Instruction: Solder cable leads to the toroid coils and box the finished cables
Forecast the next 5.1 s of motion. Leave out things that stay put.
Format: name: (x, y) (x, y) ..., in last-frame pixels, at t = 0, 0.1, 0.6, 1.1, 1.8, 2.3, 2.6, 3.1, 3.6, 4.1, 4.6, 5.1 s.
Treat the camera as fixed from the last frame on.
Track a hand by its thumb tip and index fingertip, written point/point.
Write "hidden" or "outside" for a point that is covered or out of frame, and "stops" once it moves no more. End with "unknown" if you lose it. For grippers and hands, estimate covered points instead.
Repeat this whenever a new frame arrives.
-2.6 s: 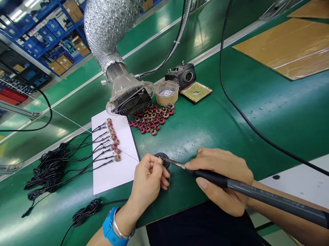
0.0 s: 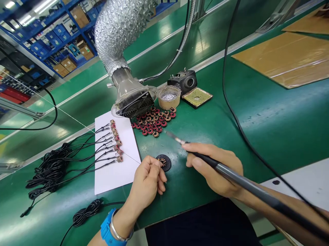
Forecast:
soldering iron: (224, 169) (211, 167) (180, 177) (186, 175) (235, 175) (233, 176) (230, 181) (236, 182) (237, 181) (216, 107) (183, 166) (185, 157)
bundled black cable: (87, 213) (87, 213) (83, 216) (85, 212) (88, 211) (89, 210) (89, 209) (89, 210) (88, 212) (83, 216) (83, 216) (79, 218)
red toroid coil: (162, 163) (162, 163) hidden hidden (163, 162) (163, 161) (163, 162) (163, 162) (163, 162) (161, 162) (160, 163) (172, 162)
thin solder wire: (82, 124) (80, 124) (74, 119) (80, 115) (83, 121) (84, 122) (84, 123) (84, 122) (83, 122) (74, 117) (70, 107) (70, 107)
left hand: (160, 159)/(161, 168) (160, 160)/(161, 168) (160, 163)/(162, 175) (160, 160)/(161, 170) (160, 159)/(162, 168) (161, 159)/(163, 168) (161, 160)/(163, 169) (161, 160)/(163, 169) (162, 160)/(162, 169) (159, 160)/(161, 171) (162, 172)/(160, 159) (164, 172)/(160, 165)
right hand: (193, 160)/(183, 152) (183, 157)/(174, 153) (164, 166)/(154, 168) (168, 161)/(157, 161) (201, 170)/(192, 164) (199, 171)/(189, 165) (200, 175)/(188, 168) (202, 174)/(191, 167) (202, 173)/(191, 167) (193, 106)/(187, 96) (170, 164)/(165, 161) (174, 164)/(165, 153)

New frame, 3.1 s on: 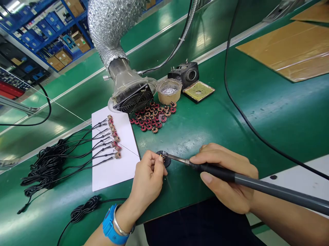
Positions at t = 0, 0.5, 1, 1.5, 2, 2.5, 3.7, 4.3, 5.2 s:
soldering iron: (241, 180) (242, 179) (220, 100) (183, 163) (185, 153) (178, 141) (181, 147) (182, 149) (182, 146)
bundled black cable: (85, 208) (84, 210) (79, 215) (79, 214) (75, 217) (67, 223) (73, 215) stops
red toroid coil: (162, 158) (162, 158) (160, 158) (159, 159) (171, 158) (158, 154) (163, 160) (165, 161) (166, 159)
thin solder wire: (78, 117) (77, 117) (68, 111) (63, 102) stops
left hand: (161, 156)/(162, 165) (161, 156)/(161, 165) (158, 157)/(160, 167) (161, 168)/(159, 156) (163, 168)/(159, 161) (153, 160)/(154, 161) (155, 160)/(159, 163) (158, 162)/(161, 167) (157, 166)/(160, 166)
right hand: (204, 171)/(193, 164) (204, 170)/(193, 164) (195, 99)/(189, 88) (170, 161)/(164, 158) (174, 160)/(164, 150) (161, 155)/(155, 143) (165, 162)/(155, 150) (168, 163)/(156, 150) (165, 163)/(154, 149)

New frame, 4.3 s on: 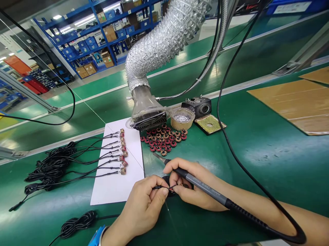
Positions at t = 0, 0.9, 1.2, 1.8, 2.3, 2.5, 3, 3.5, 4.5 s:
soldering iron: (193, 180) (193, 177) (188, 183) (186, 182) (186, 181) (188, 182) (193, 181) (197, 185) (197, 191)
bundled black cable: (78, 224) (78, 224) (76, 225) (75, 225) (75, 224) (75, 224) (75, 226) (73, 226) (68, 232)
left hand: (166, 188)/(168, 193) (165, 191)/(167, 192) (163, 192)/(165, 193) (163, 193)/(167, 193) (164, 195)/(168, 195) (163, 193)/(167, 194) (163, 190)/(165, 192) (164, 190)/(165, 191) (166, 193)/(169, 194)
right hand: (176, 191)/(165, 174) (174, 191)/(165, 172) (176, 207)/(162, 181) (175, 206)/(162, 178) (175, 202)/(162, 177) (173, 199)/(165, 183) (171, 191)/(167, 179) (172, 186)/(167, 181) (178, 188)/(170, 184)

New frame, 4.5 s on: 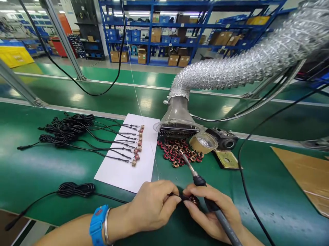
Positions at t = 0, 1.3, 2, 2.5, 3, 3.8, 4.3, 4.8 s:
soldering iron: (216, 210) (184, 181) (142, 177) (242, 198) (293, 221) (257, 174) hidden hidden
bundled black cable: (76, 189) (74, 191) (57, 129) hidden hidden hidden hidden hidden
red toroid coil: (192, 200) hidden (130, 166) hidden hidden hidden hidden hidden
thin solder wire: (137, 99) (137, 99) (137, 99) (156, 106) hidden hidden hidden hidden
left hand: (176, 199)/(178, 201) (56, 191)/(67, 182) (57, 130)/(61, 123) (150, 114)/(161, 123) (272, 99)/(246, 113) (125, 131)/(124, 133) (109, 135)/(112, 136) (99, 131)/(104, 134)
right hand: (190, 199)/(190, 192) (167, 195)/(162, 192) (129, 168)/(121, 167) (238, 188)/(233, 179) (309, 217)/(321, 204) (254, 158)/(250, 151) unknown

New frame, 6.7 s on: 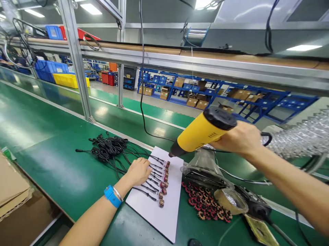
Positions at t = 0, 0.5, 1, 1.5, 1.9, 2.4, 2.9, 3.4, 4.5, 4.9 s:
yellow heat gun: (205, 130) (185, 128) (178, 130) (174, 128) (172, 128) (171, 128) (170, 128) (173, 129) (163, 129) (165, 132)
left hand: (152, 168)/(152, 166) (151, 168)/(150, 165) (153, 169)/(150, 167) (153, 170)/(150, 167) (153, 169)/(150, 167) (152, 169)/(150, 168) (151, 169)/(150, 169) (150, 170)/(149, 169) (147, 171)/(148, 169) (146, 173)/(149, 169)
right hand: (204, 136)/(213, 135) (192, 134)/(196, 129) (184, 135)/(189, 129) (182, 134)/(186, 127) (179, 133)/(183, 126) (178, 133)/(182, 126) (177, 135)/(182, 128) (180, 134)/(184, 127) (172, 133)/(175, 126) (174, 136)/(179, 129)

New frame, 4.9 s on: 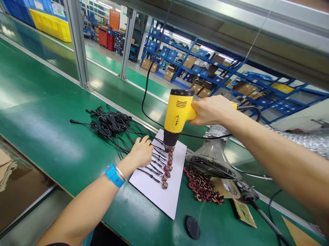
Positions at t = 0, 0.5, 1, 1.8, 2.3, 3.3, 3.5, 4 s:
yellow heat gun: (178, 114) (180, 113) (183, 115) (186, 117) (187, 118) (187, 122) (187, 122) (182, 122)
right hand: (191, 120)/(197, 113) (192, 119)/(199, 111) (195, 122)/(203, 114) (197, 126)/(206, 119) (199, 126)/(207, 119) (198, 130)/(206, 123) (197, 131)/(205, 123) (192, 131)/(200, 123)

